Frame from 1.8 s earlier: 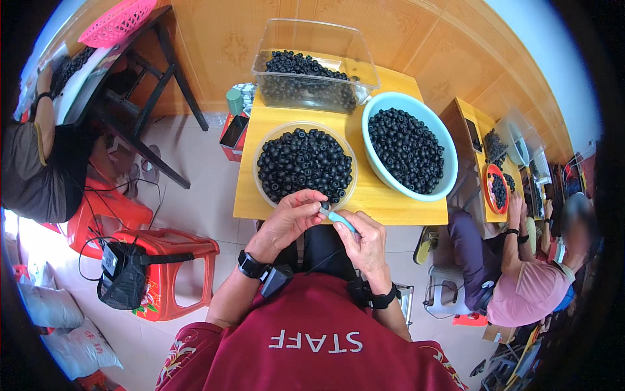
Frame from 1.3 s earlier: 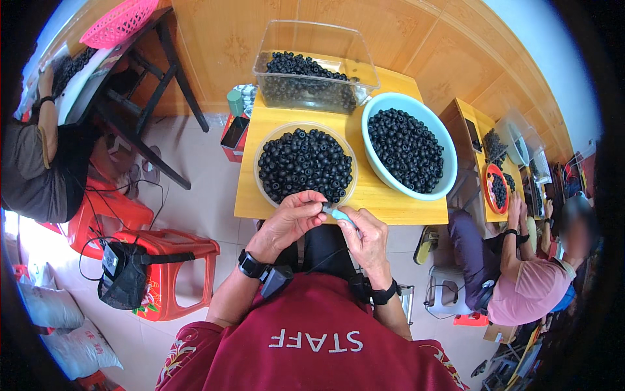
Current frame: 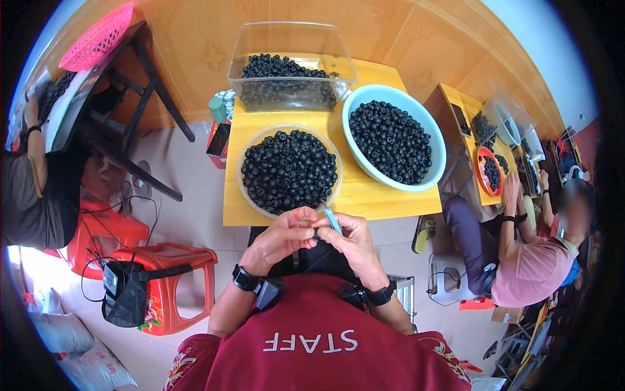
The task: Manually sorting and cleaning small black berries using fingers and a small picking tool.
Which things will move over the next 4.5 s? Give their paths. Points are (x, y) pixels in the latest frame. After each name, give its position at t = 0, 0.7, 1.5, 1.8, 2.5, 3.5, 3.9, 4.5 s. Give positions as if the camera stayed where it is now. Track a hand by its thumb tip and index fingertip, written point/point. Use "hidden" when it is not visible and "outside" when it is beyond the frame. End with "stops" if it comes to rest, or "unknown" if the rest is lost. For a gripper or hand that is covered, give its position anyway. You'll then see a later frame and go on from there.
small teal-handled picking tool: (332, 220) (335, 223) (407, 181) (374, 201) (359, 210) (323, 210) (333, 196) (339, 213)
small black berry: hidden hidden hidden hidden hidden (308, 199) (308, 209) (320, 209)
left hand: (312, 229)/(313, 219) (317, 230)/(317, 221) (282, 203)/(282, 199) (291, 189)/(290, 178) (298, 187)/(299, 175) (299, 197)/(304, 191) (302, 206)/(304, 202) (313, 209)/(313, 201)
right hand: (319, 233)/(315, 226) (323, 235)/(322, 231) (395, 186)/(395, 178) (364, 205)/(363, 200) (351, 212)/(349, 208) (324, 215)/(324, 206) (337, 206)/(339, 198) (326, 218)/(328, 204)

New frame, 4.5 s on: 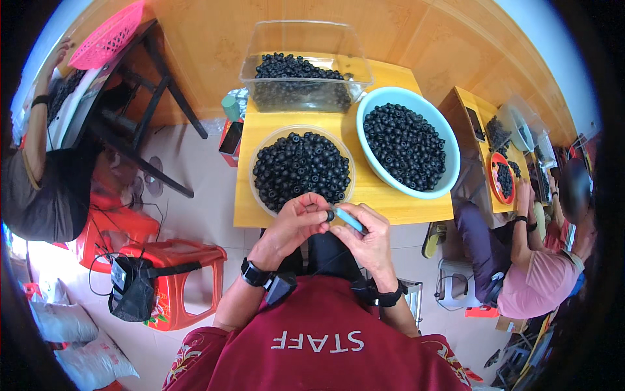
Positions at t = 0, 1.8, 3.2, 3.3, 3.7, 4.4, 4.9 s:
small teal-handled picking tool: (348, 219) (365, 208) (333, 214) (333, 213) (334, 214) (346, 221) (338, 228)
small black berry: hidden hidden (317, 202) (317, 203) (319, 206) (331, 227) (321, 238)
left hand: (322, 214)/(322, 206) (302, 187)/(302, 176) (309, 203)/(314, 194) (309, 204)/(314, 195) (312, 207)/(313, 201) (327, 225)/(325, 213) (318, 239)/(319, 223)
right hand: (335, 224)/(338, 211) (356, 214)/(354, 209) (331, 219)/(332, 209) (332, 218)/(333, 209) (333, 219)/(335, 209) (332, 232)/(332, 216) (323, 240)/(321, 232)

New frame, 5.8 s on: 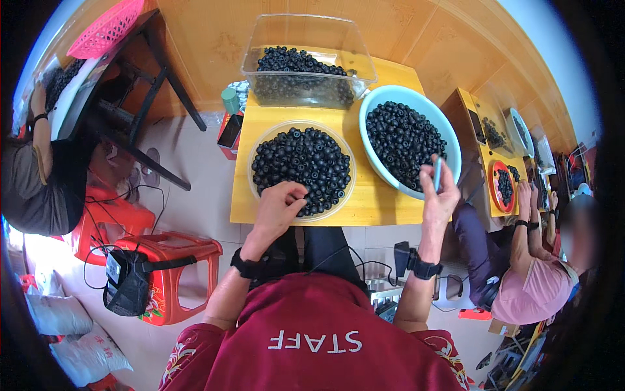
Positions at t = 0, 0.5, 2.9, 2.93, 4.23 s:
small teal-handled picking tool: (437, 173) (378, 209) (356, 207) (355, 210) (342, 216)
small black berry: hidden hidden (319, 209) (321, 210) (324, 223)
left hand: (303, 201)/(302, 192) (315, 197)/(321, 194) (312, 208)/(310, 204) (314, 209)/(312, 204) (315, 219)/(314, 210)
right hand: (420, 174)/(432, 157) (369, 210)/(369, 206) (352, 210)/(353, 200) (346, 214)/(348, 202) (321, 230)/(324, 217)

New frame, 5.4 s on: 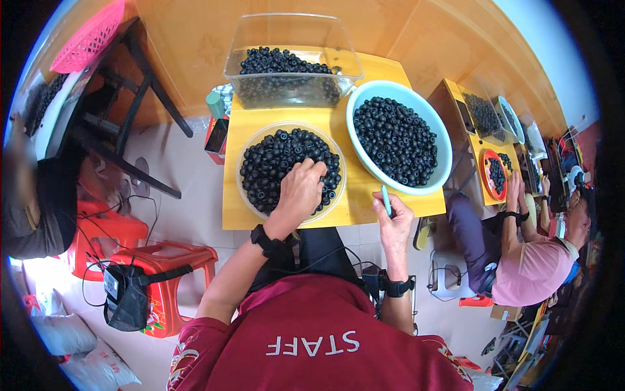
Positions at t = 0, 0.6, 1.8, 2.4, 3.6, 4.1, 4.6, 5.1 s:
small teal-handled picking tool: (386, 199) (358, 209) (347, 204) (342, 224) (429, 194) (379, 209) (329, 217) (333, 218)
small black berry: hidden (310, 190) (318, 222) (324, 232) hidden hidden hidden hidden
small black berry: hidden hidden hidden hidden hidden (310, 190) (314, 205) (315, 210)
left hand: (320, 183)/(321, 174) (306, 194)/(312, 181) (311, 219)/(312, 212) (321, 231)/(317, 218) (317, 186)/(312, 178) (306, 191)/(307, 183) (306, 205)/(312, 197) (307, 208)/(311, 203)
right hand: (375, 202)/(376, 196) (353, 212)/(353, 205) (350, 210)/(353, 205) (328, 234)/(326, 228) (416, 199)/(418, 190) (372, 212)/(371, 203) (330, 222)/(330, 213) (332, 223)/(332, 213)

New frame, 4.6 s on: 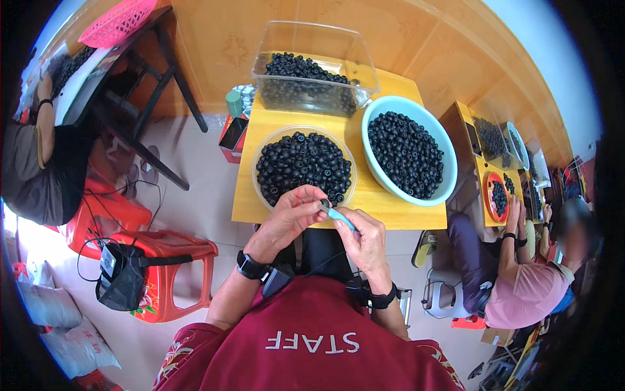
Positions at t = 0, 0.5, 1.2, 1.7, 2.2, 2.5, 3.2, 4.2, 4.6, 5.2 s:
small teal-handled picking tool: (338, 216) (341, 218) (354, 221) (348, 224) (433, 177) (428, 187) (381, 212) (341, 219) (342, 220) (363, 221)
small black berry: (325, 203) (325, 208) (334, 222) (331, 234) hidden hidden hidden hidden hidden hidden
small black berry: hidden hidden hidden hidden hidden hidden hidden (329, 206) (329, 209) (335, 221)
left hand: (317, 203)/(323, 196) (318, 206)/(322, 201) (329, 219)/(327, 210) (327, 232)/(326, 221) (306, 214)/(305, 207) (303, 208)/(301, 203) (327, 196)/(330, 194) (321, 205)/(326, 197) (320, 208)/(322, 204) (330, 219)/(330, 212)
right hand: (338, 221)/(339, 213) (340, 222)/(341, 214) (338, 230)/(339, 213) (336, 232)/(332, 231) (416, 182)/(421, 171) (414, 189)/(417, 181) (370, 218)/(370, 213) (342, 224)/(342, 216) (343, 225)/(343, 218) (349, 227)/(352, 212)

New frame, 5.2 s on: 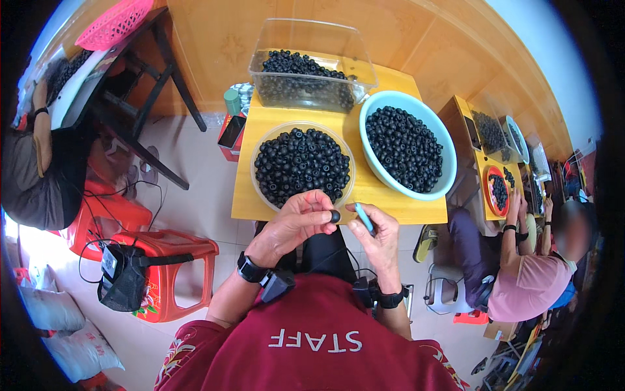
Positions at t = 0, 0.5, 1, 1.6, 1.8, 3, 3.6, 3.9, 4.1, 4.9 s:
small teal-handled picking tool: (362, 216) (355, 216) (394, 203) (427, 184) (413, 204) (346, 215) (377, 206) (364, 213) (351, 217) (359, 226)
small black berry: (334, 216) (336, 233) (379, 208) hidden hidden hidden hidden hidden hidden hidden
small black berry: hidden hidden hidden hidden hidden (330, 202) (334, 224) (336, 215) (338, 221) (344, 232)
left hand: (329, 214)/(329, 208) (332, 230)/(330, 220) (315, 217)/(311, 212) (329, 190)/(333, 183) (334, 186)/(339, 181) (322, 202)/(326, 195) (329, 219)/(330, 212) (329, 215)/(330, 205) (332, 218)/(330, 206) (339, 232)/(337, 221)
right hand: (349, 222)/(352, 207) (340, 231)/(338, 223) (378, 216)/(379, 206) (413, 188)/(416, 179) (402, 208)/(403, 202) (345, 220)/(345, 211) (375, 209)/(377, 204) (355, 218)/(357, 207) (335, 227)/(335, 214) (344, 238)/(343, 230)

